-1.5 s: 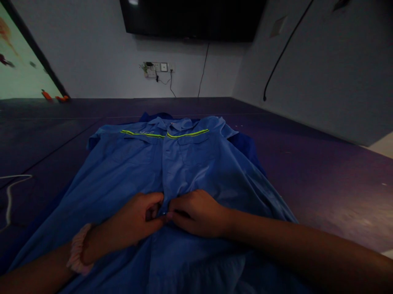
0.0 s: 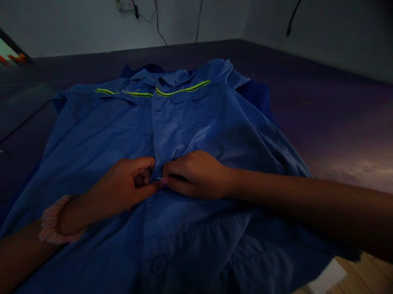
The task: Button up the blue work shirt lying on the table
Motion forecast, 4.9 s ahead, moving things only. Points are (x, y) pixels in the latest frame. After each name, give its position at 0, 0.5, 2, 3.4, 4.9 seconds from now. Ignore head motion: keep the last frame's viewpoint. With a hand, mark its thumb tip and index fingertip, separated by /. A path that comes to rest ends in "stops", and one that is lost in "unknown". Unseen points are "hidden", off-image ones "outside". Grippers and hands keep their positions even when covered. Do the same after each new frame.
left hand: (165, 185)/(149, 186) (160, 186)/(147, 186) (157, 186)/(148, 186) (161, 186)/(147, 185) (157, 179)/(147, 187)

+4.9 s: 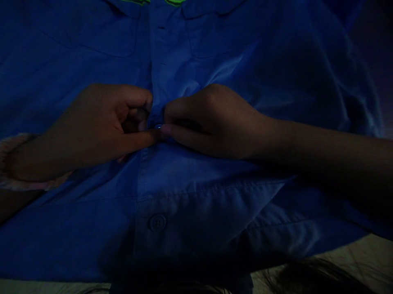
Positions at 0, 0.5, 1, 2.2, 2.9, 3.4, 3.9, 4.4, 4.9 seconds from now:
blue work shirt with yellow stripes: (160, 90) (162, 86) (158, 84) (158, 87) (158, 91) (152, 87) (153, 88) (155, 91) (159, 94)
left hand: (156, 126)/(142, 136) (162, 137)/(145, 135) (165, 129)/(146, 134) (153, 135)/(155, 134) (168, 146)/(148, 139) (147, 206)/(120, 195) (158, 219)/(120, 211) (166, 139)/(142, 152) (160, 146)/(145, 154)
right hand: (162, 130)/(172, 132) (164, 133)/(173, 137) (169, 133)/(172, 137) (166, 138)/(172, 137) (167, 137)/(172, 136) (167, 135)/(172, 136) (167, 136)/(172, 135) (170, 136)/(172, 136) (174, 135)/(175, 138)

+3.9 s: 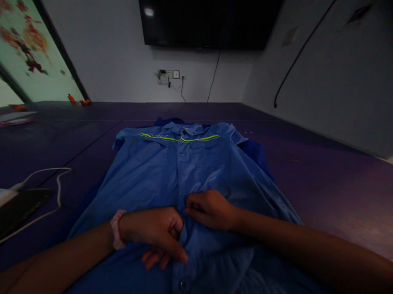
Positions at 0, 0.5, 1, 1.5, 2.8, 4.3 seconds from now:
left hand: (189, 268)/(166, 265) (189, 217)/(174, 224) (183, 220)/(175, 226) (187, 212)/(176, 215) (185, 209)/(178, 213) (179, 213)/(176, 213)

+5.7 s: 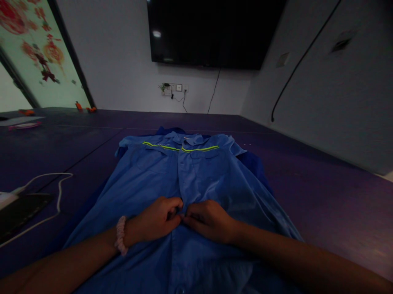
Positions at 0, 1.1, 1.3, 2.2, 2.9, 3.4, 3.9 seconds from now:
left hand: (179, 218)/(179, 220) (179, 220)/(173, 220) (178, 219)/(173, 221) (184, 218)/(171, 225) (183, 283)/(162, 271) (184, 279)/(160, 279) (180, 288)/(162, 284)
right hand: (186, 222)/(189, 225) (184, 222)/(189, 226) (184, 223)/(189, 226) (184, 222)/(191, 228) (185, 223)/(191, 226) (185, 222)/(190, 226) outside/(184, 273)

